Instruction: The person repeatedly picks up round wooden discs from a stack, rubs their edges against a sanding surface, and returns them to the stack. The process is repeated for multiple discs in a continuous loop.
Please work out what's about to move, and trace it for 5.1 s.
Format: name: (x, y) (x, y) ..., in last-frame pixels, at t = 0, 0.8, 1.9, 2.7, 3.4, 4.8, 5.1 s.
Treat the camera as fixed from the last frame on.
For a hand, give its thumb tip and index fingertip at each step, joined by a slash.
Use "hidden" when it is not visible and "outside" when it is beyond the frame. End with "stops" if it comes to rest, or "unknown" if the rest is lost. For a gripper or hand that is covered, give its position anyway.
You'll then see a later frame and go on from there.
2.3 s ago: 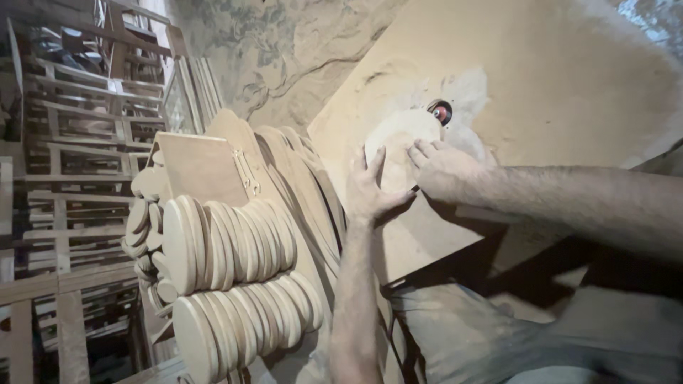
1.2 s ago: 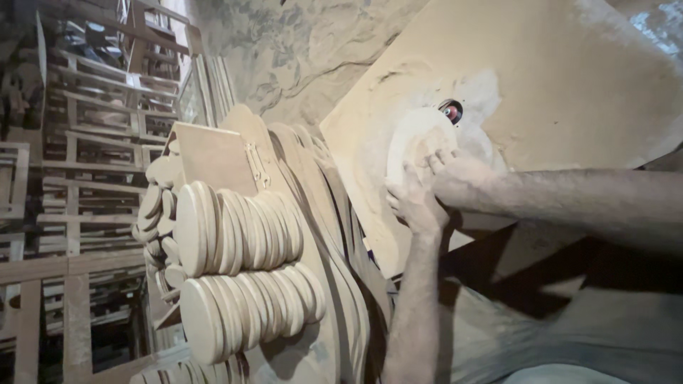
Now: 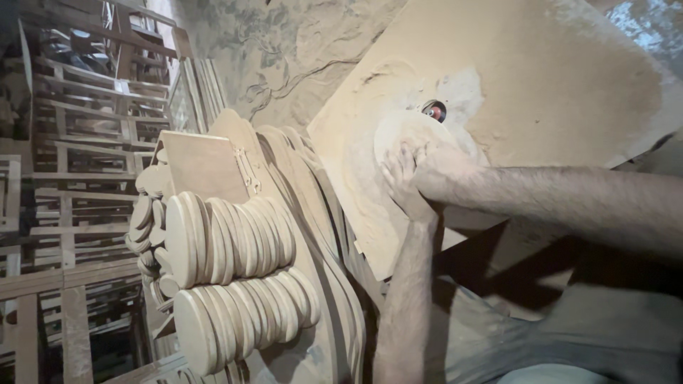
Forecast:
oval wooden disc: (418, 149) (409, 140) (415, 164) (401, 163) (393, 167) (401, 150) (397, 145)
left hand: (432, 166)/(422, 143) (412, 153)/(393, 135) (415, 187)/(393, 154) (404, 178)/(388, 160) (401, 174)/(380, 166) (407, 165)/(392, 151) (407, 156)/(391, 145)
right hand: (429, 182)/(417, 153) (427, 185)/(416, 156) (432, 186)/(420, 159) (427, 200)/(421, 184) (397, 206)/(399, 170) (394, 195)/(406, 169) (396, 194)/(407, 177)

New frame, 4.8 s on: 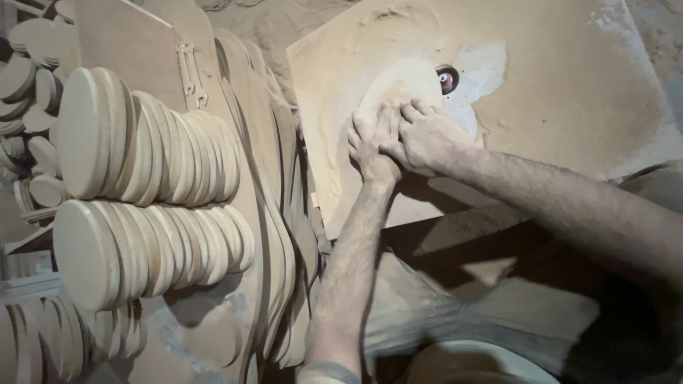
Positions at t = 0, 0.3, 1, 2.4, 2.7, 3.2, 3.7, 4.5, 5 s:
oval wooden disc: (401, 102) (398, 96) (428, 124) (409, 70) (407, 80) (426, 84) (417, 84) (409, 81) (407, 83)
left hand: (399, 121)/(387, 102) (399, 112)/(385, 95) (393, 196)/(403, 127) (410, 106)/(408, 81) (408, 125)/(402, 86) (381, 108)/(377, 70) (373, 67)/(373, 48) (364, 89)/(354, 76) (378, 127)/(358, 111)
right hand: (384, 147)/(400, 125) (388, 147)/(400, 132) (407, 165)/(403, 150) (415, 147)/(420, 139) (392, 106)/(392, 86) (398, 71)/(404, 65) (386, 69)/(392, 52) (378, 55)/(384, 42) (375, 60)/(378, 48)

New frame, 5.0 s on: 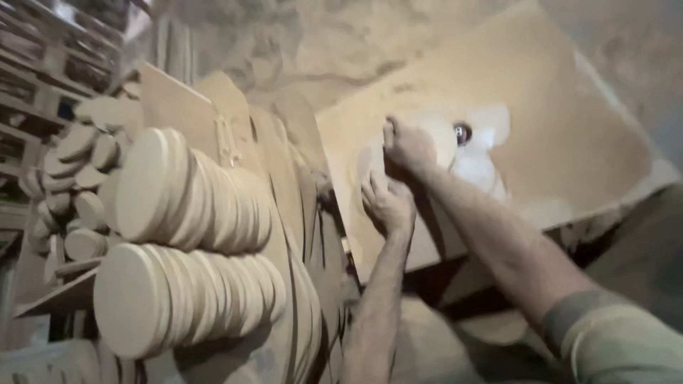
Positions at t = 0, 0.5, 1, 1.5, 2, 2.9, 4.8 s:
oval wooden disc: (414, 149) (419, 160) (420, 155) (421, 170) (422, 171) (423, 172) hidden
left hand: (391, 185)/(373, 172) (426, 210)/(411, 191) (479, 224)/(479, 205) (379, 151)/(382, 139) (383, 164)/(382, 148) (392, 162)/(387, 147) (381, 265)/(362, 247)
right hand: (387, 132)/(389, 123) (392, 125)/(391, 118) (395, 122)/(396, 121) (394, 131)/(394, 129) (383, 140)/(385, 132) (398, 154)/(399, 152) (359, 179)/(357, 159)

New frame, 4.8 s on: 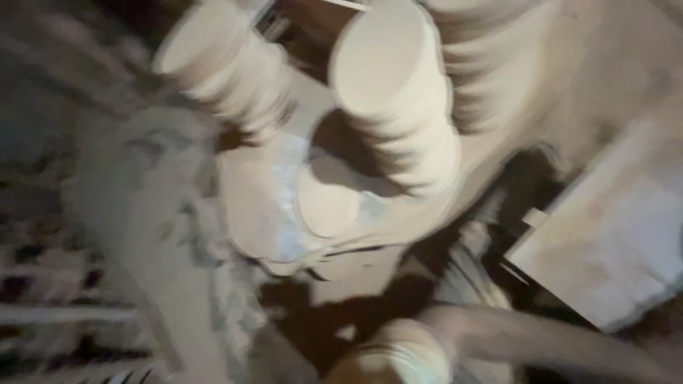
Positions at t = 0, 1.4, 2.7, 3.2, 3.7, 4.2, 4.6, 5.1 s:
oval wooden disc: hidden outside outside (649, 298) (553, 352) (511, 315) (326, 217) (318, 88)
left hand: (563, 267)/(565, 235) (641, 236)/(646, 237) (647, 294)/(657, 263) (556, 292)/(540, 264) (486, 312)/(504, 294) (471, 313)/(468, 290) (328, 235)/(316, 209) (336, 73)/(344, 57)
right hand: (630, 176)/(659, 156) outside outside (681, 246)/outside (626, 369)/(637, 339) (570, 333)/(565, 318) (496, 351)/(499, 328) (589, 368)/(598, 340)

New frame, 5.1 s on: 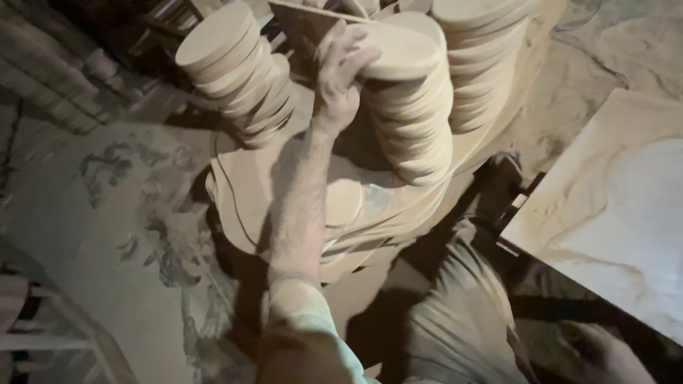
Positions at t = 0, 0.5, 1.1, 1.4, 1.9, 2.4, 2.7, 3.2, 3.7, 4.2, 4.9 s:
oval wooden disc: (390, 50) (379, 43) hidden hidden hidden hidden hidden hidden (368, 53) stops
oval wooden disc: (339, 196) (339, 196) (339, 196) (334, 203) (310, 210) (300, 226) (303, 221) (393, 230) (555, 319) (598, 311) (632, 305)
left hand: (358, 66)/(372, 50) (349, 55)/(336, 31) (356, 113)/(347, 102) (358, 200)/(315, 188) (300, 198)/(307, 188) (320, 246)/(301, 219) (317, 259)/(297, 217) (356, 258)/(356, 239) (520, 297)/(532, 277) (550, 267)/(565, 259) (645, 333)/(622, 272)
right hand: (561, 346)/(564, 321) (541, 354)/(544, 325) outside/(569, 346) outside/(580, 357) (563, 373)/(568, 342) (563, 368)/(567, 339) (554, 376)/(559, 346) (558, 348)/(563, 315) (590, 342)/(595, 306) (631, 333)/(606, 311) (625, 335)/(587, 324)

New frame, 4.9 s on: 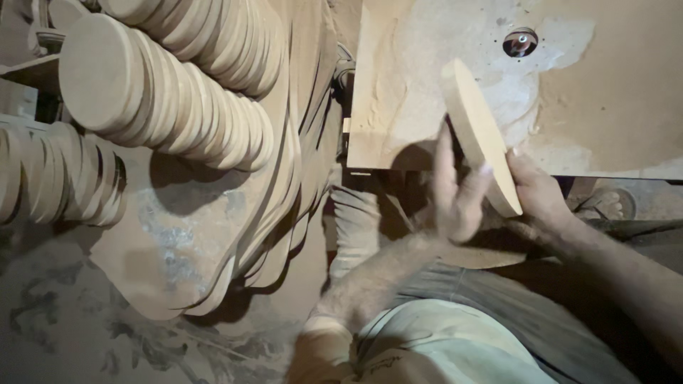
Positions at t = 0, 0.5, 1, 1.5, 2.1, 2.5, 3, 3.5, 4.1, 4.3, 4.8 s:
oval wooden disc: (482, 139) (456, 140) (471, 104) (502, 89) (503, 68) (497, 61) (491, 47) (480, 46) (483, 62) (494, 83) (471, 50)
left hand: (486, 167)/(453, 116) (502, 179)/(450, 111) (471, 159)/(473, 96) (440, 156)/(475, 77) (454, 137)/(486, 56) (463, 131)/(481, 46) (478, 110)/(469, 35) (474, 101)/(462, 30) (479, 120)/(467, 52) (478, 114)/(480, 65) (474, 86)/(457, 34)
right hand: (517, 154)/(487, 163) (454, 179)/(438, 192) (476, 169)/(473, 179) (477, 167)/(508, 111) (483, 149)/(513, 96) (510, 133)/(514, 86) (500, 122)/(495, 88) (496, 122)/(490, 80) (511, 142)/(502, 111) (511, 140)/(498, 116) (475, 36)/(482, 36)

